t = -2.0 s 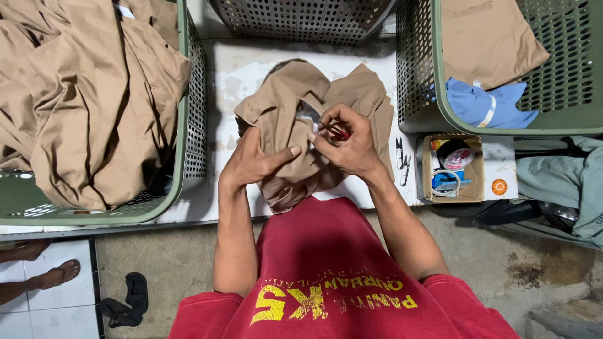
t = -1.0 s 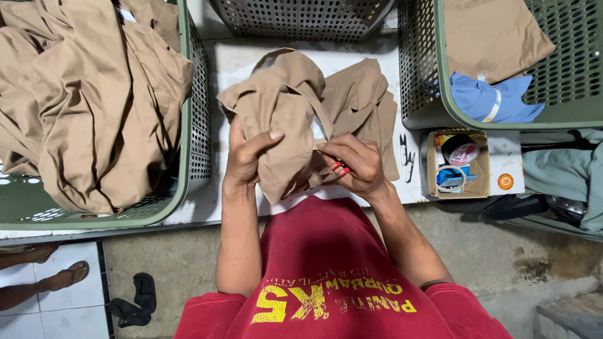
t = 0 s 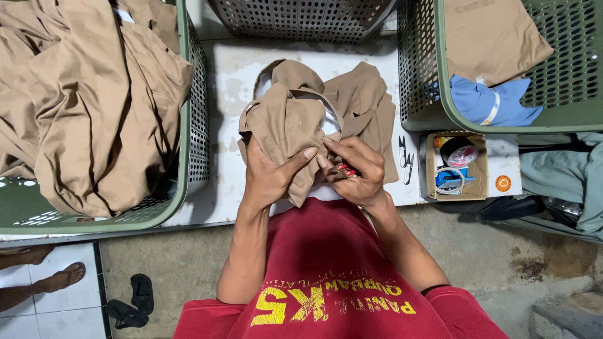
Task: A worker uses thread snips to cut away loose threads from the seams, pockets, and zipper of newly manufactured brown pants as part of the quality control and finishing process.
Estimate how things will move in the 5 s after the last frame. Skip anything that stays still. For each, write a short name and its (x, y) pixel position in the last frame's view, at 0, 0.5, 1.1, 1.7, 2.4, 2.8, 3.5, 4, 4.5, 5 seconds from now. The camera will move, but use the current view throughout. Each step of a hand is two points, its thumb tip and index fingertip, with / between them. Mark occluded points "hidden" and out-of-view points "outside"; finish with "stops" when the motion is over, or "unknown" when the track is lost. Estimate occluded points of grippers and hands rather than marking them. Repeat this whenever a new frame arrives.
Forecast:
brown pants: (309, 124) (309, 121) (311, 121) (320, 127) (308, 116) (312, 129) (317, 142) (319, 154) (299, 109) (286, 125)
red thread snips: (345, 169) (350, 164) (352, 174) (376, 135) (351, 138) (342, 174) (393, 99) (395, 54) (398, 6) (367, 73)
left hand: (313, 153)/(285, 113) (316, 150)/(287, 113) (317, 146)/(288, 113) (320, 167)/(312, 160) (290, 105)/(293, 85) (263, 77)/(270, 82) (274, 122)/(262, 130) (318, 158)/(289, 141) (230, 48)/(193, 88) (161, 60)/(143, 101)
right hand: (320, 155)/(323, 143) (325, 147)/(329, 139) (328, 149)/(327, 148) (347, 121)/(355, 106) (321, 129)/(335, 114) (317, 177)/(325, 178) (365, 94)/(359, 66) (305, 111)/(292, 73) (352, 27)/(372, 27) (338, 90)/(347, 86)

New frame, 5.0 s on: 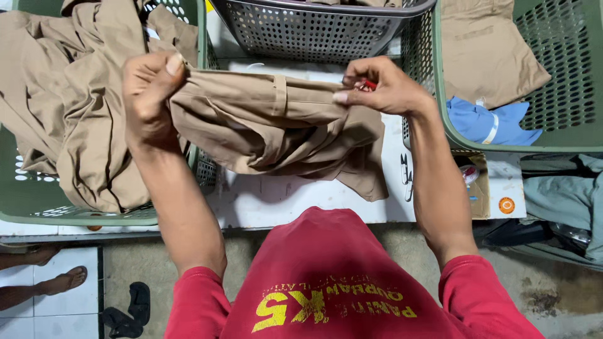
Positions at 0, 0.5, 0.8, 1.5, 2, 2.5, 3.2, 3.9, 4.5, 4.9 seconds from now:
brown pants: (287, 127) (301, 143) (314, 142) (286, 117) (290, 117) (301, 135) (323, 122) (326, 126) (330, 111) (331, 104)
red thread snips: (364, 85) (346, 108) (353, 98) (368, 74) (384, 94) (354, 110) (382, 111) (391, 114) (379, 117) (372, 120)
left hand: (180, 62)/(161, 97) (253, 99)/(258, 106) (311, 123)/(318, 131) (196, 74)/(201, 85) (219, 73)/(213, 84) (304, 104)/(310, 56) (343, 102)/(336, 111) (335, 110)/(332, 117) (337, 114)/(338, 115) (338, 111)/(343, 118)
right hand: (337, 100)/(345, 96) (315, 121)/(315, 98) (298, 120)/(286, 102) (344, 75)/(344, 77) (356, 87)/(358, 99) (331, 114)/(335, 125) (352, 111)/(351, 105) (350, 122)/(353, 112) (339, 121)/(340, 113) (369, 115)/(364, 85)

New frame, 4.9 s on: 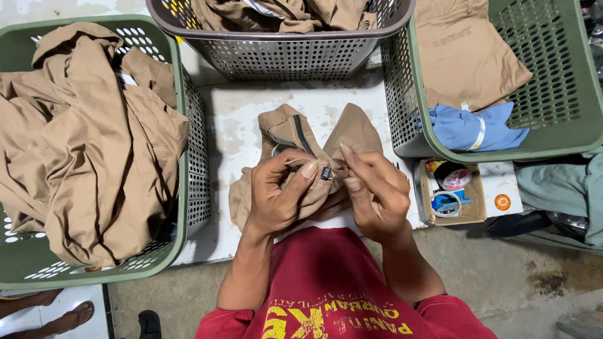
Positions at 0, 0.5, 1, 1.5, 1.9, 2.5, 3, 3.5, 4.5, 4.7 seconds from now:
red thread snips: (352, 173) (344, 180) (343, 175) (340, 173) stops
left hand: (316, 167)/(323, 172) (319, 169)/(325, 172) (325, 165)/(330, 163) (323, 164)/(324, 163) (316, 160)/(322, 158) (316, 155)/(321, 155) (323, 160)/(327, 160) (323, 159)/(328, 161) (321, 158)/(327, 160) (313, 155)/(317, 154)
right hand: (347, 175)/(339, 144) (351, 190)/(347, 173) (350, 183)/(345, 166) (348, 179)/(343, 163) (346, 179)/(342, 162) (342, 177)/(341, 161) (343, 173)/(344, 158) (343, 173)/(343, 159) (342, 171)/(342, 160) (365, 161)/(364, 145)

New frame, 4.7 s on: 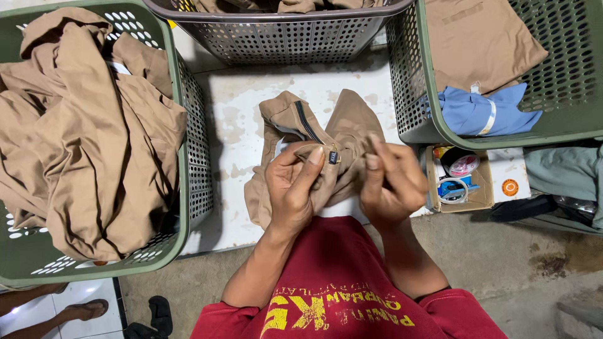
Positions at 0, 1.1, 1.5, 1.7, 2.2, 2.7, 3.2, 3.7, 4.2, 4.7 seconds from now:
red thread snips: (346, 163) (355, 169) (350, 168) (344, 176) (337, 184) (334, 175) stops
left hand: (317, 150)/(321, 148) (326, 161)/(316, 141) (312, 169)/(312, 171) (304, 188)/(323, 182) (317, 196)/(321, 197) (302, 176)/(300, 181) (320, 179)/(308, 185) (326, 179)/(311, 183) stops
right hand: (373, 155)/(371, 138) (332, 160)/(333, 161) (357, 169)/(341, 145) (355, 180)/(340, 160) (347, 187)/(337, 175) (344, 181)/(334, 167) (341, 180)/(332, 167) (343, 180)/(336, 167) (344, 179)/(340, 164) (344, 177)/(341, 165)

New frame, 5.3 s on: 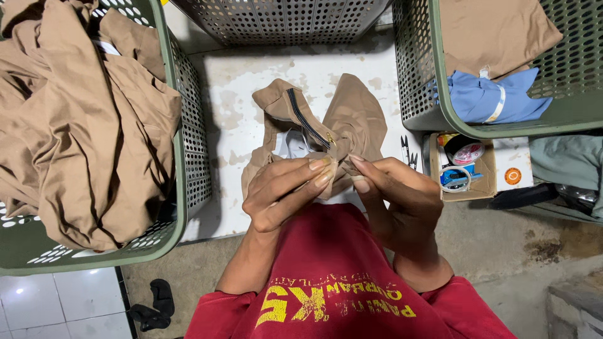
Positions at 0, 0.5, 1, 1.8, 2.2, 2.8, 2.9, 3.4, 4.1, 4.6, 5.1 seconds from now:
brown pants: (318, 137) (316, 138) (317, 140) (318, 142) (320, 143) (309, 151) (309, 152) (306, 160) (309, 152) (307, 120) (298, 128)
red thread snips: (352, 171) (347, 173) (341, 183) (341, 185) (371, 147) (352, 132) (353, 137) (352, 121) (389, 89) (438, 41) (419, 53)
left hand: (330, 181)/(332, 183) (324, 188)/(329, 191) (325, 193)/(323, 199) (323, 198)/(325, 199) (314, 170)/(316, 166) (293, 141)/(294, 138) (289, 140)/(293, 145) (305, 151)/(299, 140) (278, 152)/(274, 144) (248, 108)/(244, 98) (246, 102)/(251, 89)
right hand: (361, 175)/(351, 160) (356, 176)/(345, 164) (352, 188)/(338, 171) (349, 192)/(343, 178) (369, 151)/(359, 116) (325, 136)/(330, 140) (325, 142)/(332, 138) (317, 127)/(320, 126) (357, 88)/(360, 94) (397, 33)/(401, 36) (388, 54)/(403, 84)

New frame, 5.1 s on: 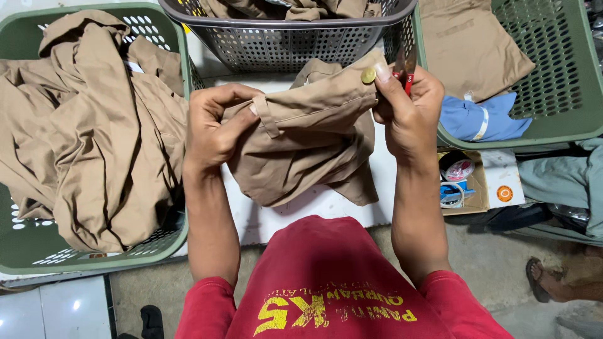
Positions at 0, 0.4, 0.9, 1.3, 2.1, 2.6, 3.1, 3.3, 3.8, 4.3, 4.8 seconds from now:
brown pants: (303, 132) (313, 138) (317, 138) (319, 141) (318, 147) (307, 145) (296, 144) (275, 140) (290, 105) (319, 131) (323, 118)
red thread snips: (404, 70) (414, 82) (417, 85) (412, 92) (386, 102) (348, 134) (331, 136) (348, 124) (454, 80) (398, 77) (422, 95)
left hand: (261, 108)/(264, 99) (292, 134)/(265, 108) (279, 137)/(278, 125) (291, 152)/(286, 139) (288, 150)/(280, 138) (310, 155)/(310, 120) (261, 106)/(254, 142) (218, 91)/(219, 122) (152, 76)/(151, 88) (283, 166)/(314, 176) (250, 134)/(245, 128)
right hand: (379, 70)/(393, 95) (387, 72)/(389, 92) (389, 75)/(391, 94) (391, 80)/(391, 97) (368, 97)/(372, 107) (315, 135)/(320, 134) (317, 145)/(325, 141) (330, 125)/(333, 125) (427, 76)/(430, 85) (375, 75)/(378, 79) (402, 89)/(406, 97)

